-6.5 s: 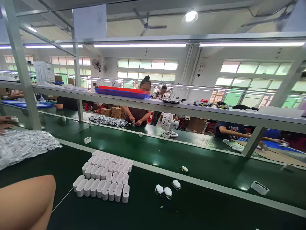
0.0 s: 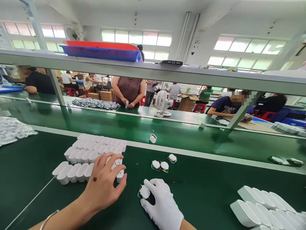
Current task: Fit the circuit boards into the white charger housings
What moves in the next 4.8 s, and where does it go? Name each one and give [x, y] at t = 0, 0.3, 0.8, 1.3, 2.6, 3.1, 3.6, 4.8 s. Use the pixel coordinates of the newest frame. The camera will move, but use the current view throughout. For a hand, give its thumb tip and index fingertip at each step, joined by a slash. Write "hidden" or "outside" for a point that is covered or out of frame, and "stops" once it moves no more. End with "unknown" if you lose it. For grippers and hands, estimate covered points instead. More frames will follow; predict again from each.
white charger housing: [120, 175] [126, 175] [138, 178] [140, 187] [147, 192] [148, 192] [147, 189] [147, 189]
circuit board with white pad: [144, 192] [145, 193] [148, 190] [148, 188] [148, 195] [149, 197] [148, 194] [149, 194]
black tweezers: [176, 181] [176, 181] [176, 181] [176, 181] [176, 181] [176, 181] [166, 181] [159, 186]
left hand: [125, 170]/[124, 167] [125, 177]/[127, 180] [140, 187]/[139, 169] [143, 194]/[148, 177] [149, 210]/[155, 185] [150, 210]/[157, 183] [146, 203]/[149, 175] [146, 203]/[151, 174]
right hand: [146, 200]/[143, 183] [150, 199]/[146, 176] [150, 193]/[147, 180] [153, 192]/[147, 183] [151, 185]/[146, 181] [148, 190]/[146, 190] [165, 178]/[162, 182] [171, 183]/[159, 185]

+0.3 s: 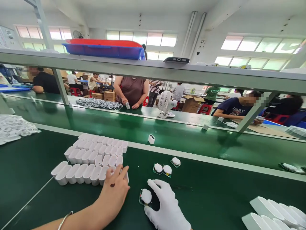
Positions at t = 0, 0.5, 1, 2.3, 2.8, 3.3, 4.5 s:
white charger housing: [126, 177] [138, 181] [140, 191] [148, 198] [149, 198] [147, 195] [148, 194]
circuit board with white pad: [146, 197] [149, 194] [149, 193] [148, 201] [149, 203] [148, 199] [149, 199]
black tweezers: [182, 188] [182, 188] [182, 188] [182, 188] [182, 188] [168, 185] [160, 191]
left hand: [125, 180]/[127, 182] [140, 190]/[140, 171] [143, 198]/[149, 180] [149, 216]/[156, 189] [150, 217]/[158, 188] [146, 209]/[150, 178] [146, 209]/[152, 177]
right hand: [151, 204]/[147, 179] [151, 198]/[148, 183] [154, 197]/[148, 187] [152, 190]/[146, 184] [149, 195]/[147, 194] [167, 182]/[164, 186] [173, 189]/[161, 191]

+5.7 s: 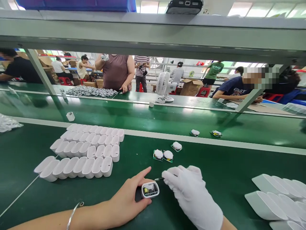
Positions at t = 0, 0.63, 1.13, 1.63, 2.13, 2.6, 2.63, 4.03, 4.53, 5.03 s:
white charger housing: [150, 190] [150, 191] [154, 147] [156, 123] stops
white charger housing: [115, 153] [115, 153] [115, 153] [115, 150] [139, 172] [140, 172] [139, 172] [143, 183] [149, 194] [142, 177]
circuit board with white pad: [150, 190] [153, 197] hidden hidden hidden hidden hidden hidden hidden hidden
circuit board with white pad: [195, 133] [195, 133] [179, 131] [170, 130] [163, 129] [153, 143] stops
circuit board with white pad: [216, 134] [216, 134] [216, 134] [216, 134] [216, 134] [176, 128] [176, 129] [142, 186] [146, 196] [139, 177]
black tweezers: [165, 178] [174, 187] [174, 187] [174, 187] [174, 187] [174, 187] [174, 187] [174, 187] [174, 187] [161, 174]
left hand: [148, 200]/[152, 166] [155, 210]/[152, 172] [141, 188]/[154, 185] [114, 163]/[121, 155] [138, 179]/[141, 164] [139, 181]/[141, 162] [139, 180]/[141, 163] [138, 188]/[151, 172] [148, 199]/[157, 186] [140, 187]/[147, 166]
right hand: [175, 176]/[166, 181] [149, 199]/[143, 180] unknown

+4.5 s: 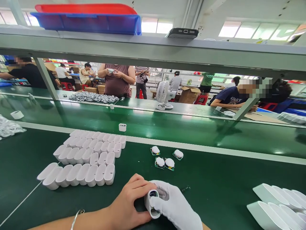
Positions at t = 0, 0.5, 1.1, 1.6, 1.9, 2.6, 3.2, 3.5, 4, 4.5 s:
white charger housing: [153, 204] [144, 186] [146, 189] [147, 189] [147, 189] [147, 189] [147, 189] [147, 189] [143, 191] [171, 180]
white charger housing: [109, 174] [109, 174] [109, 174] [109, 174] [109, 174] [109, 174] [109, 174] [103, 169] [119, 173] [138, 178]
circuit board with white pad: [153, 203] [144, 185] [146, 188] [147, 188] [146, 188] [147, 188] [147, 188] [147, 188] hidden hidden
black tweezers: [185, 189] [163, 182] [161, 180] [161, 180] [160, 180] [162, 181] [166, 175] [164, 188] stops
left hand: [152, 209]/[160, 195] [143, 196]/[149, 175] [146, 198]/[151, 172] [146, 198]/[151, 172] [146, 198]/[151, 172] [146, 198]/[150, 172] [136, 193]/[146, 166] [112, 181]/[116, 168] [130, 177]/[132, 172] [138, 179]/[143, 172]
right hand: [149, 200]/[147, 194] [166, 182]/[161, 183] [171, 178]/[159, 180] [170, 177]/[159, 178] [169, 177]/[158, 179] [166, 176]/[162, 183] [171, 172]/[165, 174] [161, 179]/[155, 172] [145, 183]/[145, 195] [166, 171]/[163, 170]

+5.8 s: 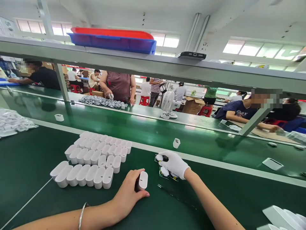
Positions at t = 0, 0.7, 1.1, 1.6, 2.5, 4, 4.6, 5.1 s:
white charger housing: [142, 181] [138, 176] [141, 180] [146, 184] [153, 188] [155, 190] [162, 197] [166, 196]
circuit board with white pad: [159, 158] [146, 177] [146, 180] [148, 184] [151, 188] [152, 189] [156, 197] [159, 200]
black tweezers: [177, 197] hidden hidden hidden [166, 184] [169, 183] hidden hidden
left hand: [145, 190]/[146, 170] [141, 181]/[144, 165] [141, 183]/[146, 171] [150, 192]/[152, 174] [149, 198]/[154, 181] [149, 197]/[154, 181] [156, 201]/[162, 189] [158, 211]/[158, 189]
right hand: [163, 162]/[158, 155] [154, 179]/[145, 178] [148, 182]/[144, 162] [148, 176]/[154, 187] [181, 183]/[161, 174] [177, 182]/[163, 178] [154, 203]/[148, 188] [158, 200]/[155, 185]

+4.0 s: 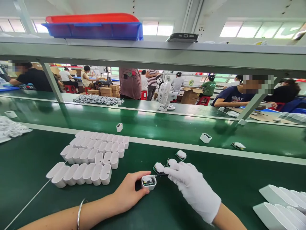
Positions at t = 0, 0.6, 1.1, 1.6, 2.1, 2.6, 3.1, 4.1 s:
white charger housing: [149, 183] [152, 190] [156, 189] [152, 176] [158, 135] [149, 134] stops
white charger housing: [121, 150] [121, 150] [121, 150] [121, 150] [117, 147] [143, 181] [146, 184] [149, 194]
circuit board with white pad: [149, 181] [151, 189] [155, 191] [162, 170] hidden hidden hidden hidden
circuit board with white pad: [181, 155] [181, 155] [181, 155] [181, 155] [181, 155] [183, 160] [178, 165] [157, 194]
black tweezers: [165, 174] hidden hidden hidden [164, 193] stops
left hand: [147, 189]/[152, 173] [153, 193]/[158, 181] [155, 202]/[155, 181] [148, 180]/[147, 164] [118, 157]/[124, 153] [143, 190]/[146, 175] [146, 195]/[150, 175] [151, 196]/[155, 182]
right hand: [174, 173]/[161, 170] [150, 195]/[145, 181] [155, 191]/[152, 177] [160, 167]/[158, 167] [162, 133]/[164, 132] [181, 161]/[179, 150] [180, 169]/[178, 161] [155, 193]/[150, 169]

